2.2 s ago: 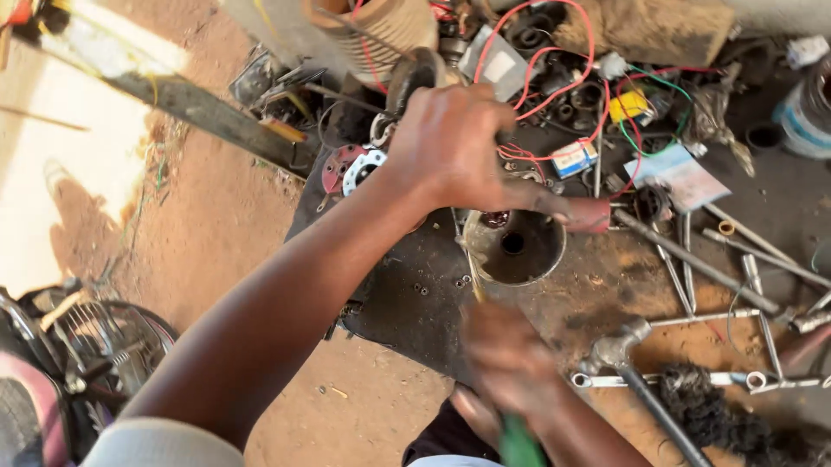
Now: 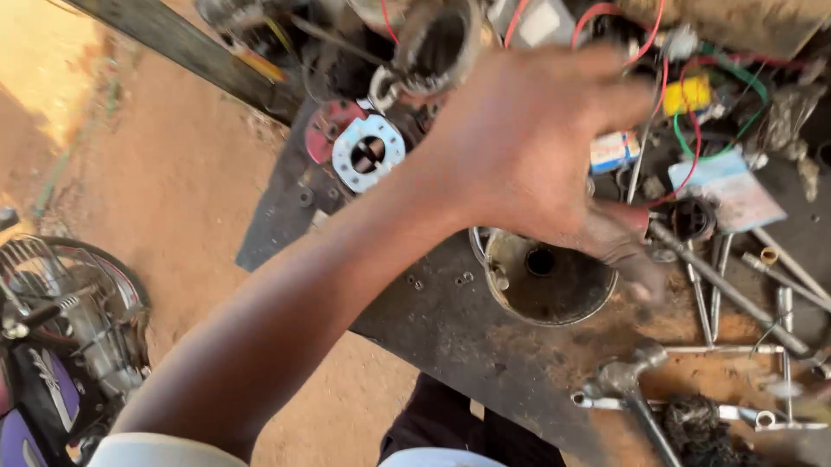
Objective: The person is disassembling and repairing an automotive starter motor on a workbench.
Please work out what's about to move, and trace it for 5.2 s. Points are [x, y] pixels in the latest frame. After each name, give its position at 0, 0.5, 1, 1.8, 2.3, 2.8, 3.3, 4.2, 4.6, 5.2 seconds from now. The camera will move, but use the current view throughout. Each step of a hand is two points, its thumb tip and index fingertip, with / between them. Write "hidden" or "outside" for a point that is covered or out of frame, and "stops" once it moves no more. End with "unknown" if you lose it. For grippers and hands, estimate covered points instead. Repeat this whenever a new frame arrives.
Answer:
dark cylindrical starter motor body with ribbed end cap: hidden [359, 259] [347, 246] [367, 242] [375, 257] [626, 316] [647, 370] hidden [726, 286] [654, 334]
left hand: [633, 294]/[619, 117] [356, 261]/[300, 191] [370, 276]/[316, 207] [396, 275]/[347, 212] [395, 270]/[359, 208] outside/[493, 269] outside/[549, 345] [495, 244]/[465, 60] [517, 352]/[637, 137] outside/[736, 132]

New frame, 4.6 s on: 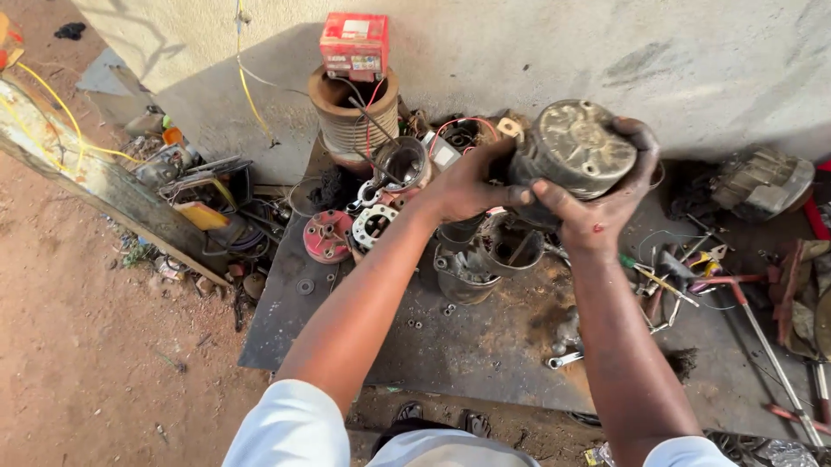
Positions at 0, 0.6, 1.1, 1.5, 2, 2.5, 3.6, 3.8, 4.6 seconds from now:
dark cylindrical starter motor body with ribbed end cap: [571, 158] [563, 175] [562, 181] [553, 192] [548, 205] [545, 212] [534, 207] [530, 207] [547, 207]
left hand: [530, 205]/[530, 149] [532, 201]/[555, 135] [537, 191]/[541, 139] [534, 218]/[541, 158] [508, 197]/[529, 181] [516, 157]/[505, 196] [486, 196]/[487, 187] [482, 199]/[485, 190] [519, 213]/[502, 160]
right hand: [544, 187]/[619, 129] [533, 200]/[610, 151] [536, 207]/[605, 159] [526, 214]/[591, 177] [521, 236]/[594, 191] [525, 244]/[584, 201] [519, 232]/[571, 185] [513, 224]/[547, 187] [519, 251]/[578, 171]

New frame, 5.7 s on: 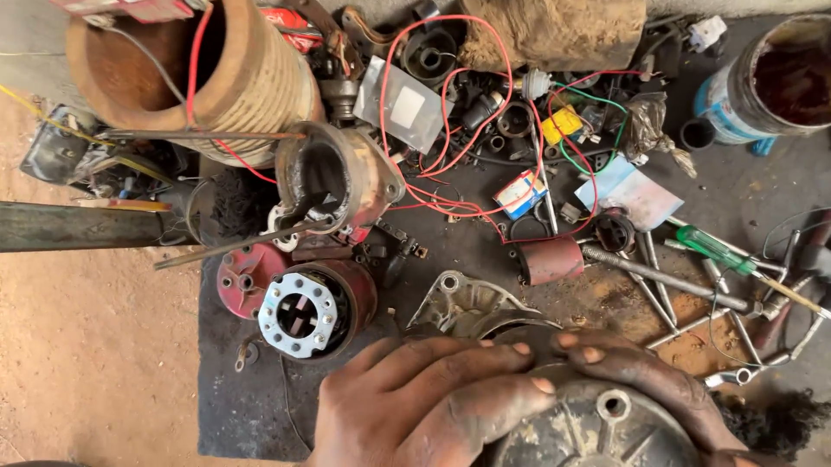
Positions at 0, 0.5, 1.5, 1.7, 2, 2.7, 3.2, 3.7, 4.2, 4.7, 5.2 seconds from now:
dark cylindrical starter motor body with ribbed end cap: [591, 428] [599, 425] [578, 449] [602, 466] outside [562, 426] [565, 424] [568, 425] [568, 450] [559, 423] [569, 445]
left hand: [514, 418]/[531, 385] [526, 420]/[554, 372] outside/[547, 399] outside/[554, 408] outside/[525, 392] outside/[553, 303] outside/[521, 307] outside/[538, 316] outside/[542, 333] outside/[519, 316] outside/[518, 324]
right hand: [725, 456]/[580, 365] [667, 386]/[557, 338] outside/[590, 352] outside/[616, 359] [614, 404]/[667, 311] [673, 438]/[687, 404] [671, 403]/[682, 385] [712, 459]/[702, 425] outside outside outside

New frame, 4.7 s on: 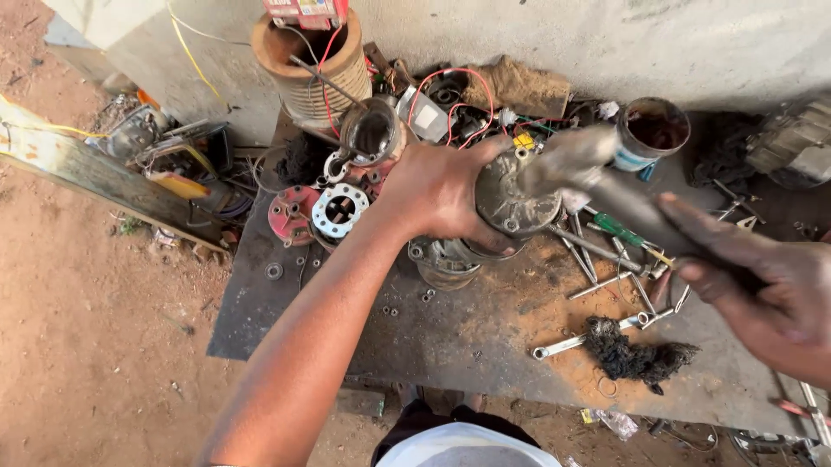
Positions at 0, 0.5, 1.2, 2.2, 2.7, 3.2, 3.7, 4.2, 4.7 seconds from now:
dark cylindrical starter motor body with ribbed end cap: [517, 197] [522, 201] [535, 184] [535, 193] [537, 200] [521, 195] [513, 202] [517, 208] [509, 208]
ball-peen hammer: [643, 218] [677, 262] [591, 351] [590, 309] [651, 241] [660, 219] [676, 174] [631, 198] [664, 169]
left hand: [508, 261]/[498, 151] [512, 268]/[497, 153] [503, 180]/[510, 138] [557, 239]/[511, 140] [542, 262]/[498, 141] [510, 235]/[487, 129] [506, 235]/[494, 136] [492, 214]/[497, 145] [490, 212]/[491, 145]
right hand: [668, 272]/[669, 220] [683, 303]/[696, 257] [600, 380]/[605, 362] [592, 329]/[600, 308] [669, 285]/[664, 285] unknown

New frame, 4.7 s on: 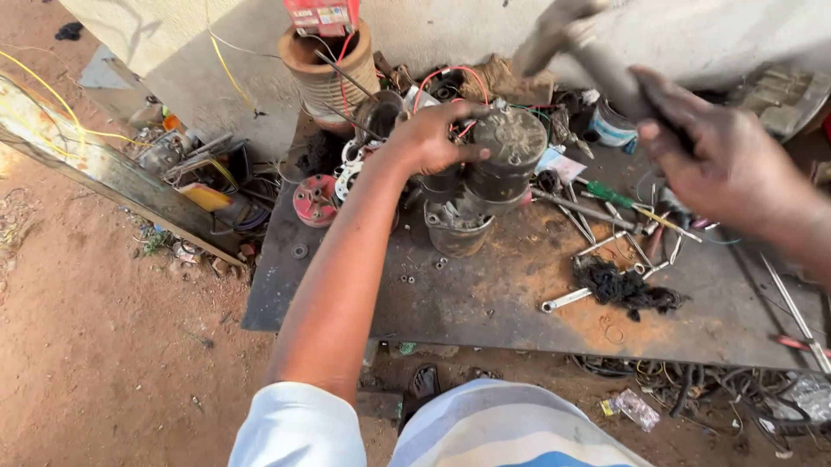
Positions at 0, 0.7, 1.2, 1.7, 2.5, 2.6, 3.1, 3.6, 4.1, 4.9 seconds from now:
dark cylindrical starter motor body with ribbed end cap: [504, 153] [512, 142] [518, 140] stops
ball-peen hammer: [621, 88] [646, 128] [628, 273] [632, 292] [640, 270] stops
silver double-ended ring spanner: [592, 289] [592, 289] [592, 289] [592, 289] [592, 289] [592, 289] [592, 289] [592, 289] [592, 289] [610, 272]
black greasy rag: [626, 289] [626, 289] [626, 289] [626, 289] [626, 289] [626, 289] [626, 289] [626, 289] [626, 260] [654, 248]
left hand: [488, 159]/[485, 106] [493, 150]/[480, 103] [398, 156]/[403, 138] [354, 301]/[348, 293] [449, 259]/[443, 250] [449, 257]/[444, 247] [464, 129]/[462, 114] [464, 121]/[468, 104] [465, 118]/[448, 107] [472, 128]/[468, 112]
right hand: [640, 153]/[643, 97] [649, 176]/[657, 127] [624, 295]/[638, 278] [636, 289]/[661, 279] [613, 267]/[632, 263] [614, 267]/[628, 259] [611, 258]/[627, 251] [615, 253]/[633, 245] [602, 266]/[623, 249] [608, 281]/[598, 268]

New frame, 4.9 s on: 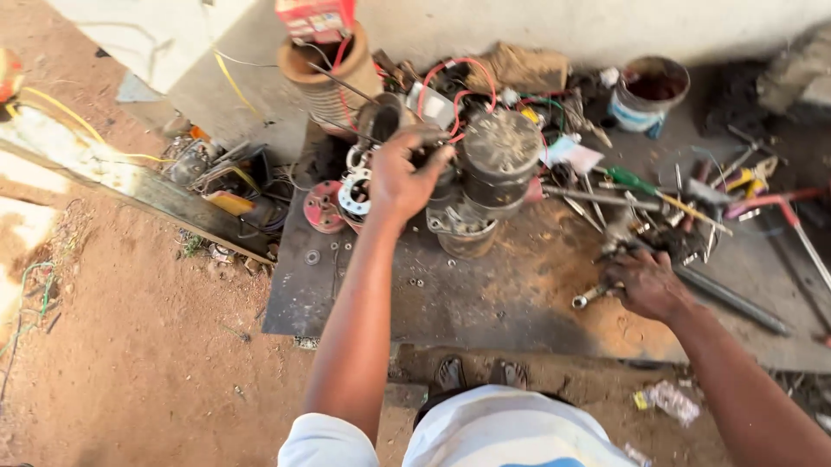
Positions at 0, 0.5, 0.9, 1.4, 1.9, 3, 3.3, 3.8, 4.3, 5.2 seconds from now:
silver double-ended ring spanner: [617, 283] [636, 248] [692, 245] [675, 280] [656, 278] [649, 283] [651, 286] [646, 285] [643, 284] [625, 240]
left hand: [448, 151]/[442, 135] [443, 160]/[431, 139] [445, 158]/[438, 145] [442, 164]/[438, 146] [441, 155]/[429, 138] [455, 156]/[447, 146] [458, 152]/[448, 149] [460, 159]/[448, 153] [453, 152]/[432, 140] [451, 144]/[441, 137]
right hand: [618, 290]/[607, 275] [631, 259]/[626, 249] [723, 240]/[732, 222] [698, 272]/[700, 272] [683, 269]/[682, 260] [683, 274]/[672, 271] [685, 277]/[674, 274] [681, 276]/[669, 273] [679, 273]/[669, 270] [638, 238]/[636, 234]

